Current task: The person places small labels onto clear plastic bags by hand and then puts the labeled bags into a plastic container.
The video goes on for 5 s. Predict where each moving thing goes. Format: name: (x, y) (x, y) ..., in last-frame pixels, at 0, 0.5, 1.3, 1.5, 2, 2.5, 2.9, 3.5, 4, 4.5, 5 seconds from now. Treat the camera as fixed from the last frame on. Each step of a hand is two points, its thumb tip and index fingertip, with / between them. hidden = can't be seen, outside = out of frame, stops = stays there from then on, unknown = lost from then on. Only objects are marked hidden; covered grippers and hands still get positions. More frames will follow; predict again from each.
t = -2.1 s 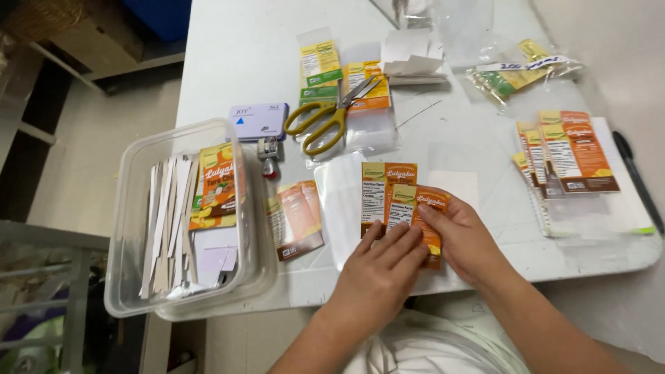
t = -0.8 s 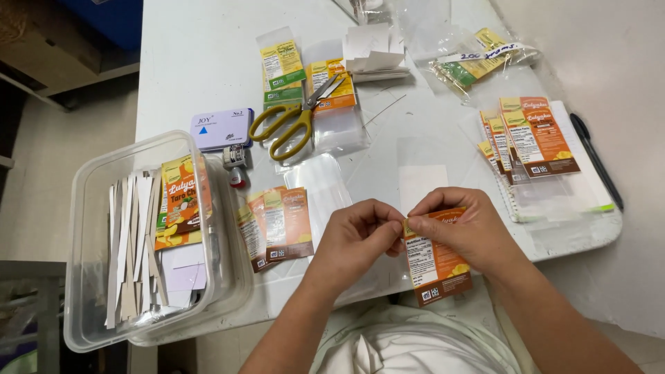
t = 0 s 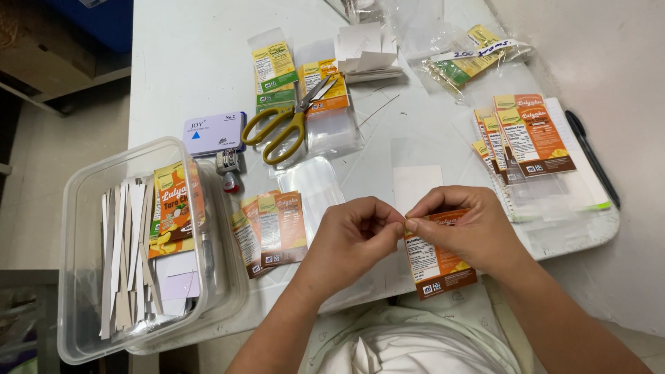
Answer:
orange product label: (439, 252) (440, 250) (441, 250) (439, 249) (436, 251) (439, 253) (442, 255) (440, 251) (423, 228) (387, 193) (394, 176)
white label backing paper: hidden hidden hidden hidden hidden hidden hidden hidden hidden (393, 194) (421, 197)
left hand: (403, 227)/(402, 228) (398, 225)/(398, 229) (399, 224)/(401, 225) (399, 225)/(399, 226) (396, 227)/(398, 224) (393, 225)/(398, 231) (396, 229)/(400, 236) (395, 224)/(396, 232) (385, 220)/(387, 229) (407, 234)/(411, 233) (398, 210)/(398, 213)
right hand: (407, 227)/(409, 219) (410, 230)/(408, 224) (411, 225)/(409, 219) (411, 228)/(409, 222) (411, 228)/(410, 223) (409, 229)/(406, 223) (410, 233)/(407, 226) (406, 230)/(405, 223) (399, 221)/(417, 167) (420, 224)/(419, 198) (426, 213)/(427, 200)

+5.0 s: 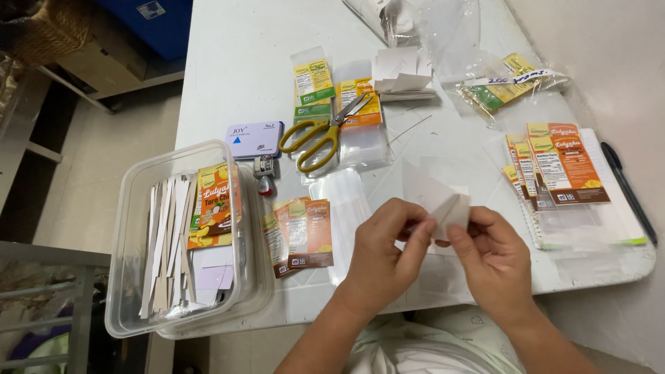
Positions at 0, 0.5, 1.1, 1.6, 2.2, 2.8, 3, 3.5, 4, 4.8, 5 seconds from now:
orange product label: (424, 192) (428, 195) (454, 233) (447, 197) (450, 214) (450, 215) (451, 216) (450, 215) (448, 215) (445, 204) (438, 202)
left hand: (427, 224)/(427, 227) (441, 235)/(433, 202) (426, 228)/(444, 216) (417, 198)/(421, 191) (426, 232)/(428, 211) (427, 234)/(431, 204) (429, 233)/(431, 203) (429, 232)/(431, 201) (426, 233)/(431, 204) (434, 232)/(438, 227) (431, 223)/(432, 222)
right hand: (453, 230)/(454, 218) (466, 224)/(455, 194) (457, 226)/(457, 220) (457, 207)/(471, 189) (460, 235)/(464, 213) (462, 237)/(465, 212) (461, 235)/(462, 207) (460, 235)/(461, 203) (456, 219)/(458, 201) (434, 208)/(436, 199) (435, 205)/(437, 194)

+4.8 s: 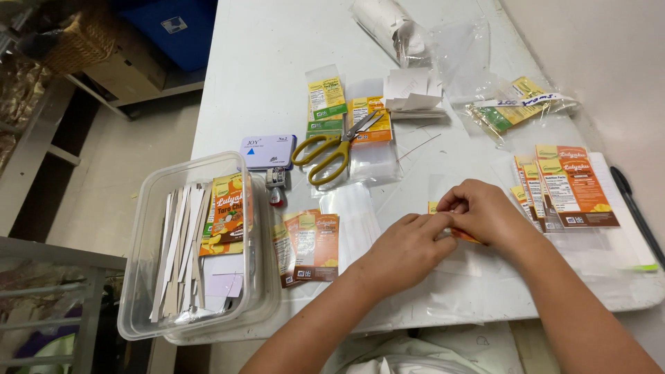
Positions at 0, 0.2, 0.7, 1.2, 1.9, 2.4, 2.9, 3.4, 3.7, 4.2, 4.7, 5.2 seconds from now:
orange product label: (452, 222) (445, 220) (443, 235) (457, 237) (455, 232) (476, 227) (563, 203) stops
orange product label: (317, 247) (317, 247) (317, 247) (317, 247) (317, 247) (313, 243) (311, 246) (308, 245) (308, 242) (472, 251) (471, 285) (477, 285)
white label backing paper: hidden (461, 244) (463, 360) (381, 54) (393, 88) stops
clear plastic bag with white insert: (455, 256) (455, 256) (455, 256) (455, 256) (461, 248) (480, 235) (566, 217) stops
clear plastic bag with white insert: hidden hidden hidden hidden hidden (359, 256) (359, 256) (351, 260) (442, 248) (457, 224) stops
left hand: (440, 249)/(444, 245) (438, 240)/(439, 239) (445, 341)/(452, 343) (355, 105)/(371, 90) (355, 187)/(357, 157) (346, 284)/(317, 238) (327, 276)/(319, 246) (309, 275)/(314, 243) (304, 276)/(314, 237) (455, 296)/(471, 260) (446, 261)/(445, 261) (440, 255)/(443, 255)
right hand: (441, 226)/(443, 216) (442, 222)/(444, 211) (437, 233)/(435, 213) (447, 270)/(466, 205) (437, 256)/(471, 181) (485, 216)/(488, 173) (413, 289)/(408, 250) (371, 321)/(351, 302) (483, 289)/(446, 268) (470, 237)/(447, 222) (458, 257)/(456, 249) (454, 253)/(458, 248)

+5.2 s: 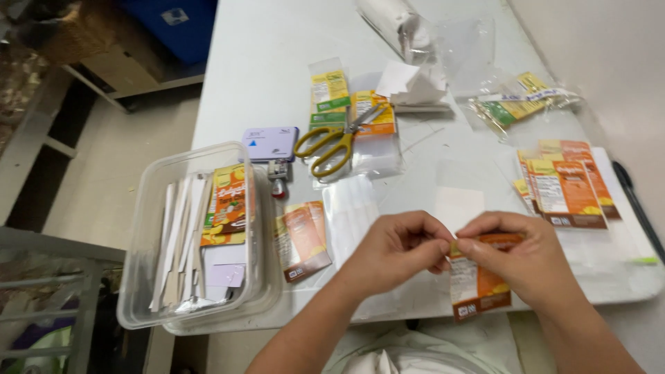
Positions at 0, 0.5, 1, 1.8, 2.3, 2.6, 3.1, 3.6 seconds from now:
orange product label: (482, 274) (478, 266) (478, 261) (478, 255) (486, 262) (484, 263) (476, 243) (429, 203)
left hand: (446, 244)/(448, 245) (443, 238)/(445, 239) (448, 236)/(444, 237) (439, 236)/(442, 236) (444, 239)/(449, 242) (443, 240)/(446, 245) (433, 229)/(436, 236) (448, 234)/(448, 234)
right hand: (458, 243)/(463, 239) (447, 236)/(452, 227) (448, 237)/(450, 229) (453, 237)/(451, 234) (456, 242)/(453, 235) (454, 247)/(451, 237) (448, 230)/(463, 198) (456, 231)/(457, 211)

